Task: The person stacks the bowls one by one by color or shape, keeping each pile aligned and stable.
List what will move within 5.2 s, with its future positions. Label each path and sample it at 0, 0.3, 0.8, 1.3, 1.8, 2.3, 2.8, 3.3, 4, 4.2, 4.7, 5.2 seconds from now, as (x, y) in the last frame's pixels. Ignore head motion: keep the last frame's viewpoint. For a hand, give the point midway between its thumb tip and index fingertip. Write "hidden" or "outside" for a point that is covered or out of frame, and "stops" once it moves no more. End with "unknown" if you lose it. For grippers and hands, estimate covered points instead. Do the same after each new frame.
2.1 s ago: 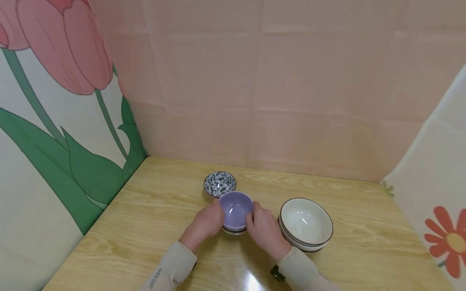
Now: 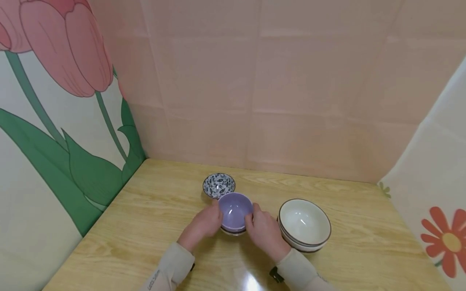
left hand: (230, 206) (231, 206) (233, 204) (223, 193) (213, 186) (218, 188) (219, 190) (219, 189) (218, 190) (216, 189) (212, 182) (222, 188)
right hand: (263, 209) (263, 209) (262, 209) (261, 209) (256, 211) (255, 214) stops

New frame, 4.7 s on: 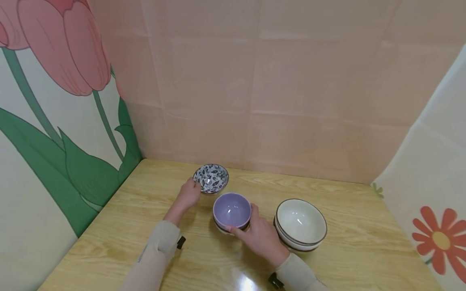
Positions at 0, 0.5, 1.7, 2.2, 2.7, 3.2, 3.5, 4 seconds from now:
purple bowl: (232, 211) (233, 213) (232, 218) (233, 219) stops
blue and white floral bowl: (210, 179) (221, 183) (231, 204) stops
left hand: (209, 182) (220, 187) (230, 198) (230, 201) stops

